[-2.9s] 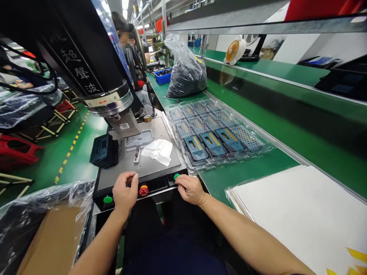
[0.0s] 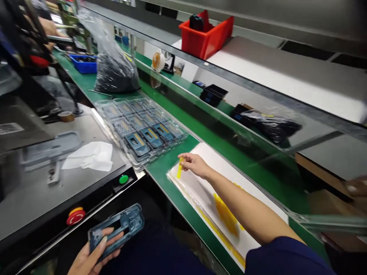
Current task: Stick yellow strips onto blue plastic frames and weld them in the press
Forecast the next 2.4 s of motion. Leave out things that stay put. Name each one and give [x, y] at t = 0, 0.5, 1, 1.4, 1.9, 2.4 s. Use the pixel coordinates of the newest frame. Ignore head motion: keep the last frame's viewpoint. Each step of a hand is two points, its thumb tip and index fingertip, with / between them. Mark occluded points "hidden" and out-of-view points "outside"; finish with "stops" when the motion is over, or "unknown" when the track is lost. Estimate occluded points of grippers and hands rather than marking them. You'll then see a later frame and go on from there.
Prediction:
blue plastic frame: [116, 230] [105, 234] [98, 228] [96, 228] [97, 231] [93, 185]
yellow strip: [180, 168] [91, 233] [86, 248] [91, 243] [96, 238] [84, 195]
left hand: [104, 233]/[111, 225] [72, 244]/[97, 236] [76, 238]/[90, 233] [90, 243]/[89, 235] [89, 242]/[87, 234] [83, 243]/[90, 238]
right hand: [181, 164]/[179, 158] [107, 221]/[104, 223] [111, 237]/[100, 242] [109, 234]/[98, 242] [109, 239]/[98, 214] [102, 196]/[96, 174]

